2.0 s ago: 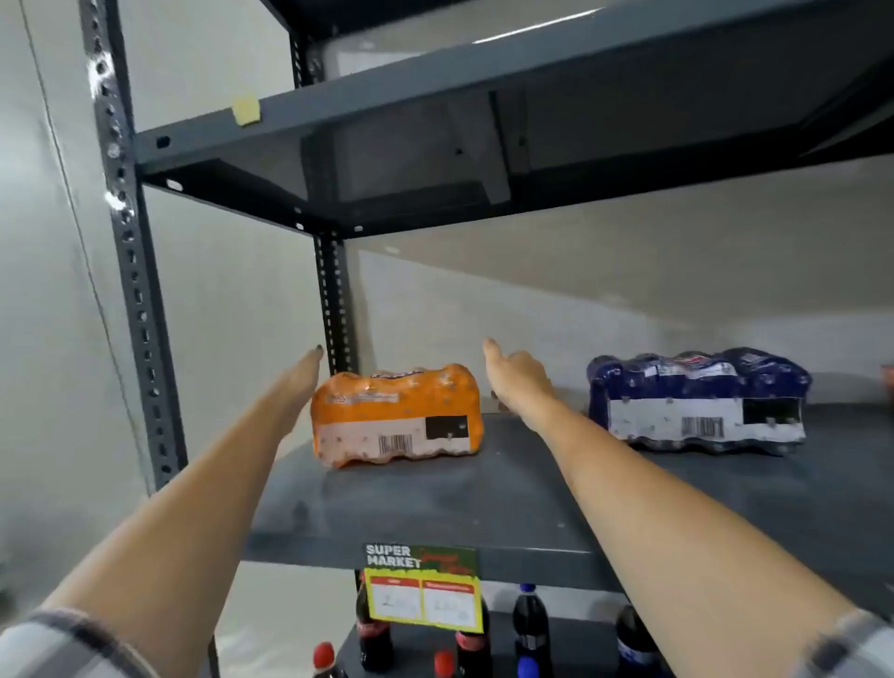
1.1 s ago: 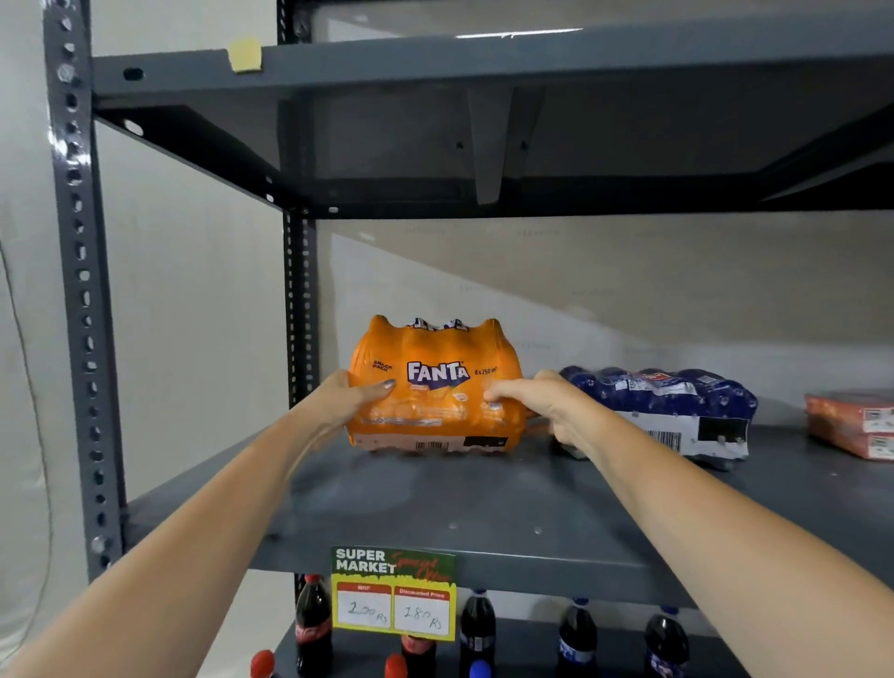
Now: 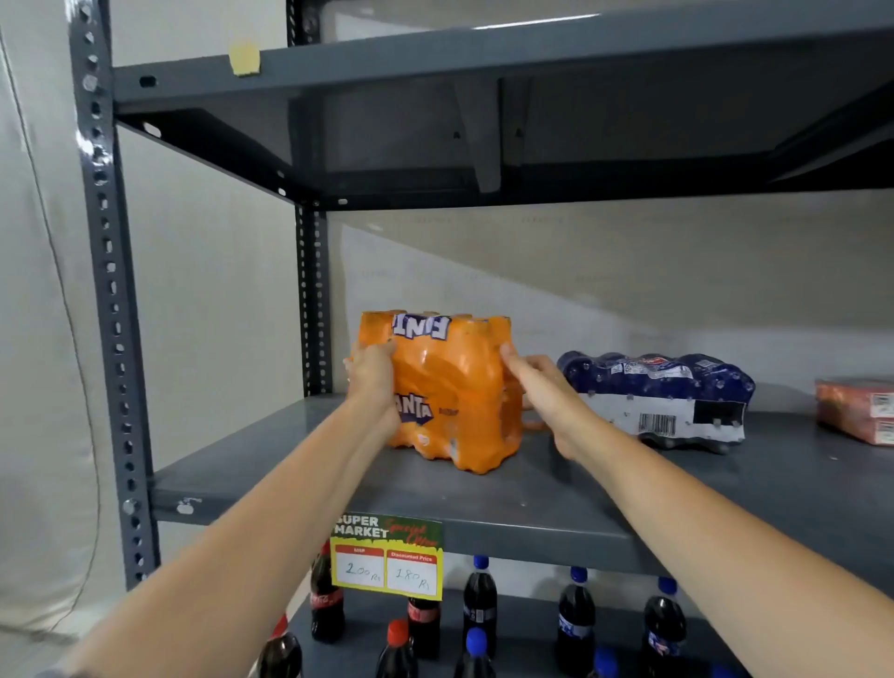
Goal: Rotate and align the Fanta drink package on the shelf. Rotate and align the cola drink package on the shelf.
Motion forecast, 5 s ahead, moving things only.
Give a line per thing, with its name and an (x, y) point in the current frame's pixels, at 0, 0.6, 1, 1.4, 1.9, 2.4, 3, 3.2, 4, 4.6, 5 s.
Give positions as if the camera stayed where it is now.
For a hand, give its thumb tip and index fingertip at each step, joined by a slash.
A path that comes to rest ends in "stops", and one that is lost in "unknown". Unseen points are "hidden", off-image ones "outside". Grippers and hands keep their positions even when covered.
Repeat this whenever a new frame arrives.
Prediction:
orange Fanta multipack: (441, 389) (457, 393) (430, 384) (431, 376) (434, 384) (429, 395) (420, 399) stops
blue Thums Up multipack: (657, 400) (657, 400) (657, 400) (657, 400) (657, 400) (657, 400) (657, 400) (657, 400) (666, 380) (682, 392) (701, 391)
left hand: (400, 330)/(387, 341) (489, 339)/(439, 316) (395, 335)/(399, 340) (354, 328)/(393, 349) (389, 335)/(401, 350) (368, 344)/(386, 355) (512, 267)/(481, 222) (716, 311)/(697, 270) (614, 359)/(609, 368) (636, 420)/(585, 383) (710, 356)/(617, 361)
right hand: (503, 342)/(507, 363) (478, 307)/(493, 321) (472, 326)/(494, 330) (461, 349)/(505, 347) (466, 363)/(511, 352) (468, 378)/(514, 362) (726, 321)/(733, 328) (756, 352)/(772, 367) (721, 363)/(730, 369) (759, 441)/(763, 398) (793, 316)/(728, 348)

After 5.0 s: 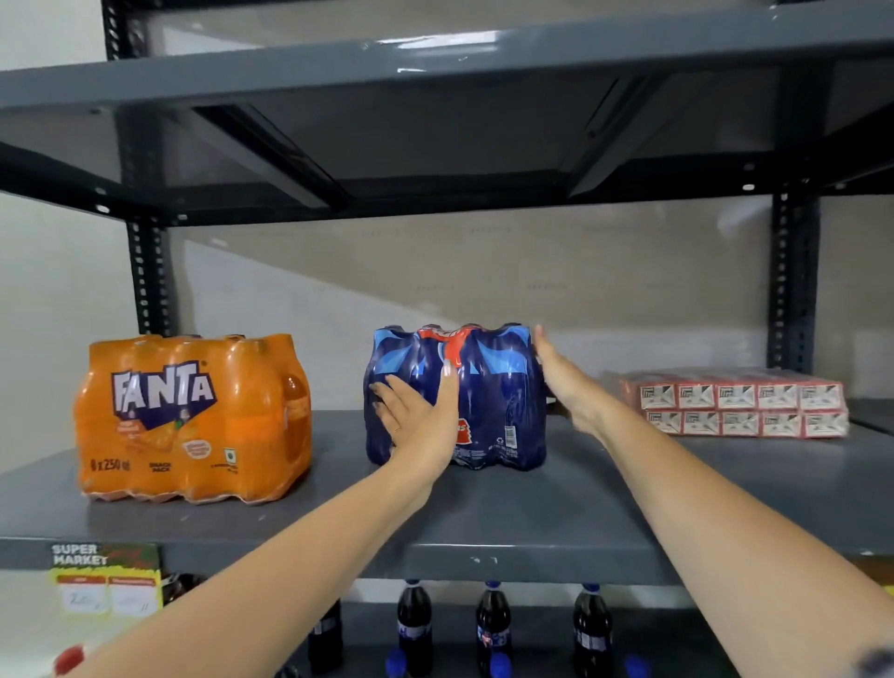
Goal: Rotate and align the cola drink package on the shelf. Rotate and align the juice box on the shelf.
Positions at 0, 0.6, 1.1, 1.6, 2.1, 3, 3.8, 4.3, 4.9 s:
blue Thums Up multipack: (458, 396) (472, 406) (441, 406) (444, 398) (442, 400) (448, 421) stops
left hand: (447, 363)/(389, 371) (496, 358)/(444, 339) (416, 365)/(421, 359) (354, 350)/(391, 389) (335, 352)/(374, 389) (357, 358)/(330, 330) (638, 367)/(620, 377) (640, 372)/(615, 385) (641, 428)/(622, 415)
right hand: (536, 322)/(502, 353) (519, 317)/(507, 362) (485, 327)/(471, 365) (477, 351)/(515, 378) (480, 363)/(523, 383) (576, 338)/(590, 367) (789, 343)/(799, 359) (745, 372)/(763, 381) (766, 402)/(770, 343)

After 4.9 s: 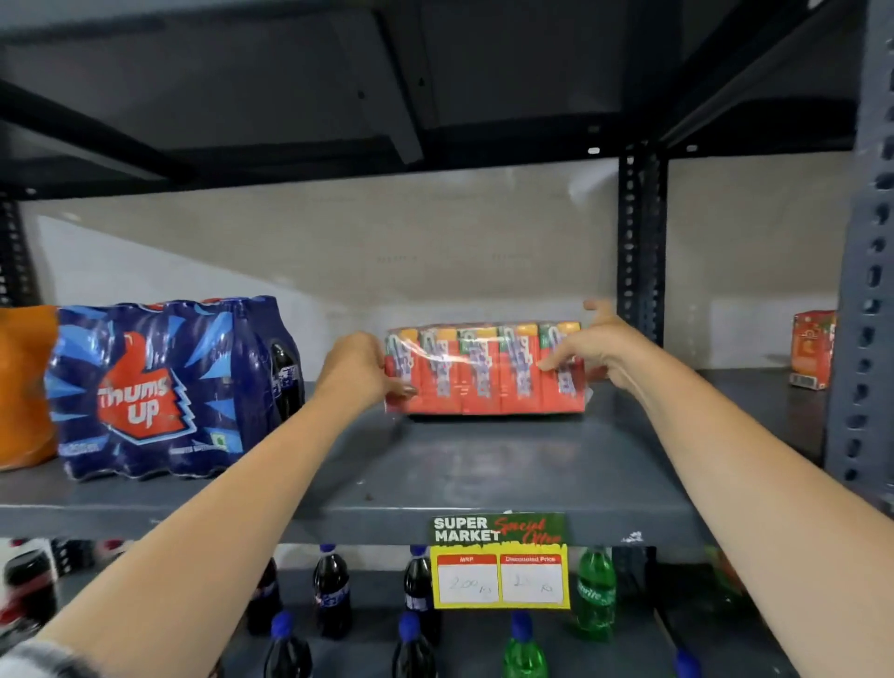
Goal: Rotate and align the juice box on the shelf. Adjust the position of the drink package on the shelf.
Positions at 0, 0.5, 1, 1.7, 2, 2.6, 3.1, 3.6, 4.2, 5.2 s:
blue Thums Up multipack: (173, 389) (173, 389) (173, 389) (173, 389) (173, 389) (173, 389) (173, 389) (173, 389) (173, 389) (151, 389)
red Maaza juice box multipack: (485, 369) (487, 378) (486, 396) (454, 383) (459, 377) (457, 377) (471, 397) (482, 408) (516, 407) (516, 407)
left hand: (416, 395)/(389, 383) (467, 334)/(444, 348) (486, 324)/(490, 358) (376, 351)/(374, 359) (369, 340)/(371, 345) (359, 334)/(380, 361) (338, 335)/(349, 392) (333, 340)/(344, 402) (70, 377)/(99, 326) (69, 418)/(66, 388)
right hand: (540, 369)/(573, 310) (571, 331)/(566, 349) (514, 316)/(516, 356) (482, 331)/(519, 308) (470, 332)/(544, 307) (514, 330)/(514, 358) (536, 342)/(541, 361) (559, 350)/(556, 364) (572, 323)/(580, 321) (188, 424)/(246, 394)

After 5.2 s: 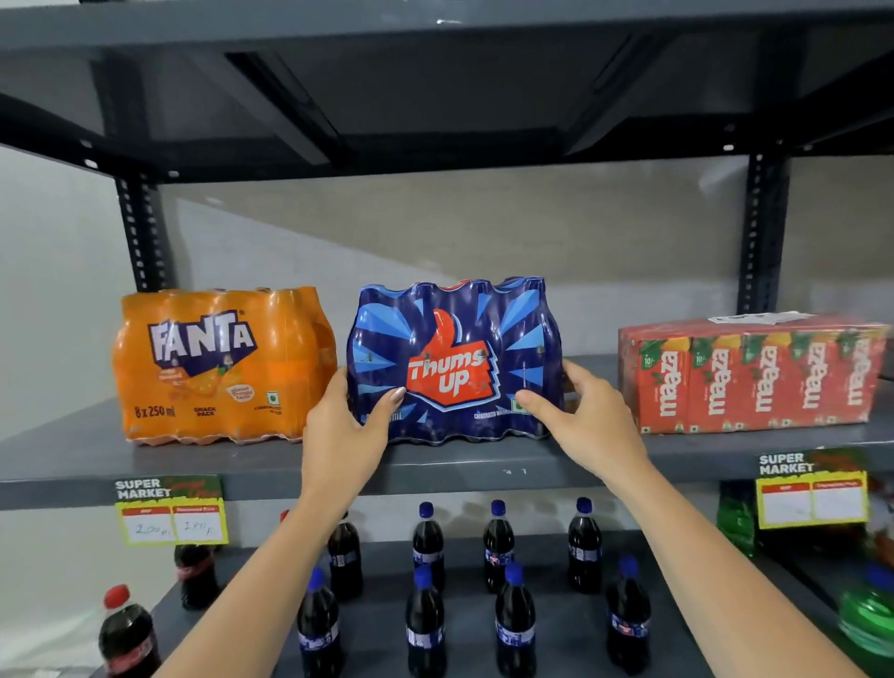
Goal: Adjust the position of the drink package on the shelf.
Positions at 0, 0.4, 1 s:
left hand: (396, 388)/(364, 363) (254, 340)/(228, 314) (149, 369)/(147, 376)
right hand: (514, 389)/(533, 364) (524, 335)/(537, 298) (284, 388)/(304, 369)

